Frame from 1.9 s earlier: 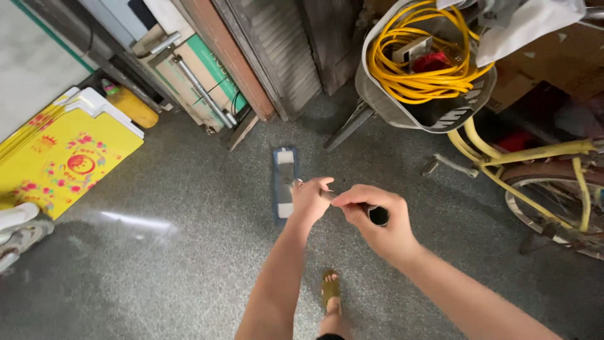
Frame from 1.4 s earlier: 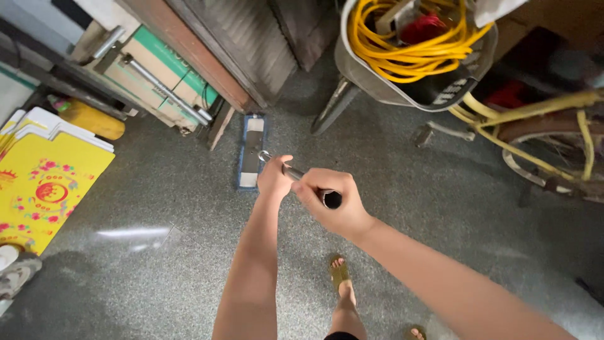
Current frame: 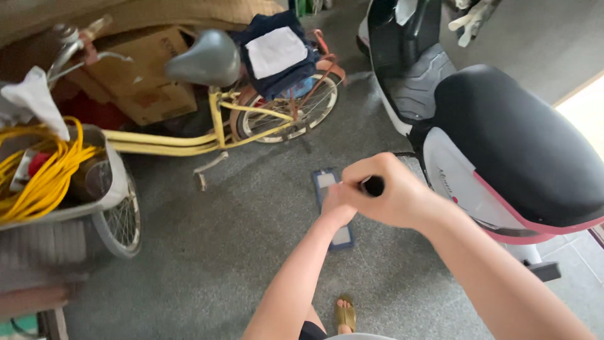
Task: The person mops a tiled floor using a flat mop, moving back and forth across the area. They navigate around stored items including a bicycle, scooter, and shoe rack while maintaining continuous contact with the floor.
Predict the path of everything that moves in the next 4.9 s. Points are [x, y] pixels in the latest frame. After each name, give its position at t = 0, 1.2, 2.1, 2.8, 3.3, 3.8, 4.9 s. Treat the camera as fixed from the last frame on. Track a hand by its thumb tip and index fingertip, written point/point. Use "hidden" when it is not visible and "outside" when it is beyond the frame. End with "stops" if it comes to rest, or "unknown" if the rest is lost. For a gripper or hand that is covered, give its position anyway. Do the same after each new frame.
flat mop with blue head and metal handle: [335, 200] [361, 90] [382, 96] [351, 58] [341, 65] [354, 59] [349, 79]
left hand: [364, 194]/[361, 198] [377, 123]/[380, 121] [394, 124]/[394, 127] [348, 86]/[351, 87] [340, 90]/[340, 82] [368, 110]/[366, 104] [366, 125]/[363, 126]
right hand: [347, 186]/[369, 200] [391, 74]/[403, 88] [400, 30]/[408, 45] [371, 8]/[377, 25] [356, 25]/[357, 38] [392, 37]/[385, 47] [405, 45]/[412, 57]

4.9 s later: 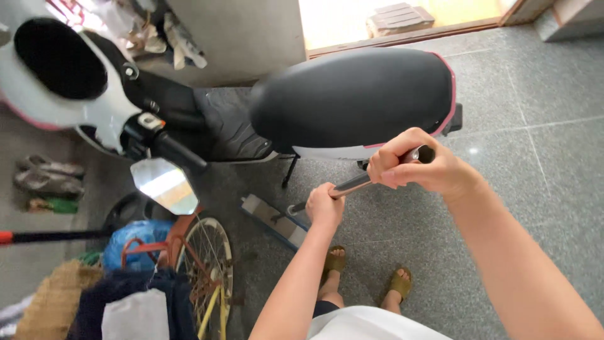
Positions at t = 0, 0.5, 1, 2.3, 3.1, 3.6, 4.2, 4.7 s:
flat mop with blue head and metal handle: [300, 207] [325, 197] [337, 175] [373, 214] [272, 213] [292, 225] [355, 254] [365, 245]
left hand: [338, 193]/[338, 198] [364, 167]/[362, 178] [373, 174]/[380, 168] [401, 218]/[411, 217] [322, 196]/[321, 195] [319, 201]/[325, 196] [388, 227]/[395, 214] [392, 230]/[385, 200]
right hand: [380, 181]/[406, 185] [387, 167]/[418, 176] [421, 195]/[433, 213] [477, 273]/[482, 295] [352, 190]/[364, 209] [357, 217]/[376, 236] [463, 270]/[484, 301] [396, 244]/[406, 279]

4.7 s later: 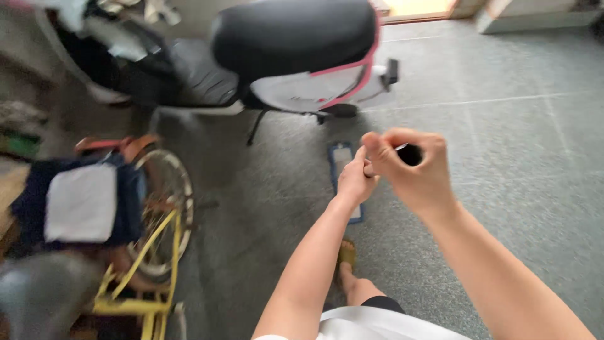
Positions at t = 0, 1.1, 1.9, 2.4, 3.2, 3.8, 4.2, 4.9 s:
flat mop with blue head and metal handle: [345, 175] [279, 197] [290, 190] [334, 187] [245, 270] [224, 273] [222, 290] [225, 314]
left hand: [378, 176]/[371, 148] [277, 194]/[276, 187] [327, 174]/[328, 169] [368, 180]/[372, 174] [284, 228]/[286, 223] [261, 246]/[255, 236] [257, 259]/[256, 252] [238, 296]/[236, 297]
right hand: [364, 131]/[373, 168] [290, 187]/[313, 195] [360, 137]/[382, 162] [425, 163]/[443, 175] [325, 271]/[334, 268] [294, 259]/[286, 257] [281, 273]/[274, 273] [243, 319]/[235, 319]

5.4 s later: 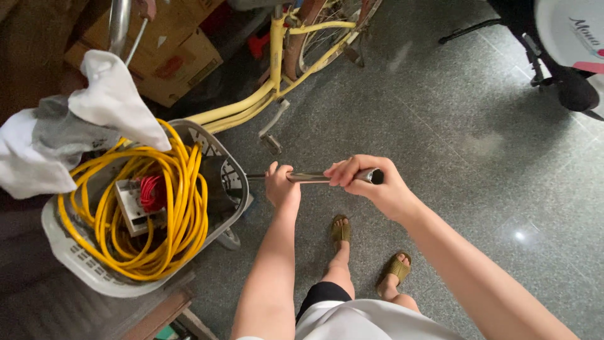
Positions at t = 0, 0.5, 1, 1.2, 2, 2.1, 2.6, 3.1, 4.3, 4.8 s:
flat mop with blue head and metal handle: [294, 177] [316, 173] [326, 161] [357, 173] [404, 166] [398, 160] [400, 143] [457, 76] [498, 87] [401, 125]
left hand: [296, 175]/[293, 169] [314, 171]/[318, 166] [352, 172]/[358, 171] [387, 191]/[393, 189] [425, 182]/[436, 175] [420, 177]/[431, 166] [424, 148]/[436, 145] [462, 113]/[470, 79] [471, 91]/[472, 91] [404, 120]/[393, 114]
right hand: [344, 188]/[341, 187] [364, 212]/[363, 213] [417, 219]/[411, 216] [468, 240]/[462, 235] [470, 226]/[460, 224] [468, 207]/[461, 204] [491, 141]/[481, 142] [521, 93]/[512, 96] [530, 51]/[528, 58] [444, 68]/[444, 73]

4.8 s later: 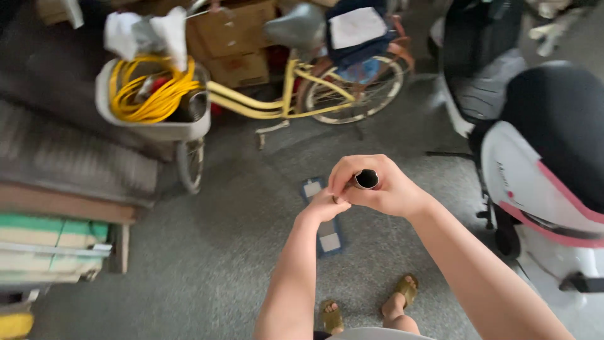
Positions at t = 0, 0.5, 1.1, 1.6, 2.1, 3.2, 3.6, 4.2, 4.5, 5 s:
flat mop with blue head and metal handle: [327, 212] [270, 267] [283, 254] [360, 208] [351, 227] [88, 307] [79, 314] outside outside outside
left hand: [353, 209]/[352, 198] [304, 246]/[294, 230] [320, 228]/[316, 217] [394, 201]/[396, 195] [371, 208]/[373, 201] [123, 256]/[127, 256] [124, 272]/[102, 277] [68, 319]/[59, 328] outside outside
right hand: [342, 190]/[332, 195] [296, 238]/[280, 230] [325, 199]/[311, 203] [382, 181]/[361, 178] [329, 201]/[318, 194] [11, 316]/outside [57, 286]/[20, 303] outside outside outside

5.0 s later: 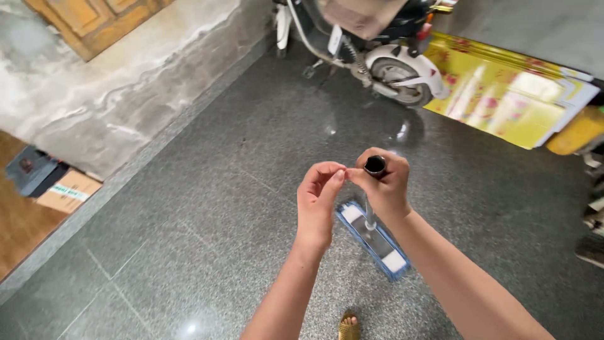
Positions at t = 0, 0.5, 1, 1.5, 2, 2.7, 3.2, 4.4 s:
flat mop with blue head and metal handle: [370, 217] [338, 213] [393, 229] [457, 255] [402, 224] [326, 158] [307, 145] [377, 192]
left hand: [341, 172]/[342, 167] [366, 203]/[359, 186] [421, 204]/[412, 203] [478, 236]/[471, 240] [418, 209]/[421, 203] [329, 159]/[330, 157] [327, 151]/[328, 151] [386, 177]/[378, 184]
right hand: [343, 169]/[358, 179] [345, 160]/[357, 174] [408, 173]/[417, 184] [471, 193]/[483, 213] [384, 180]/[391, 191] [306, 133]/[321, 138] [317, 120]/[330, 134] [359, 133]/[374, 143]

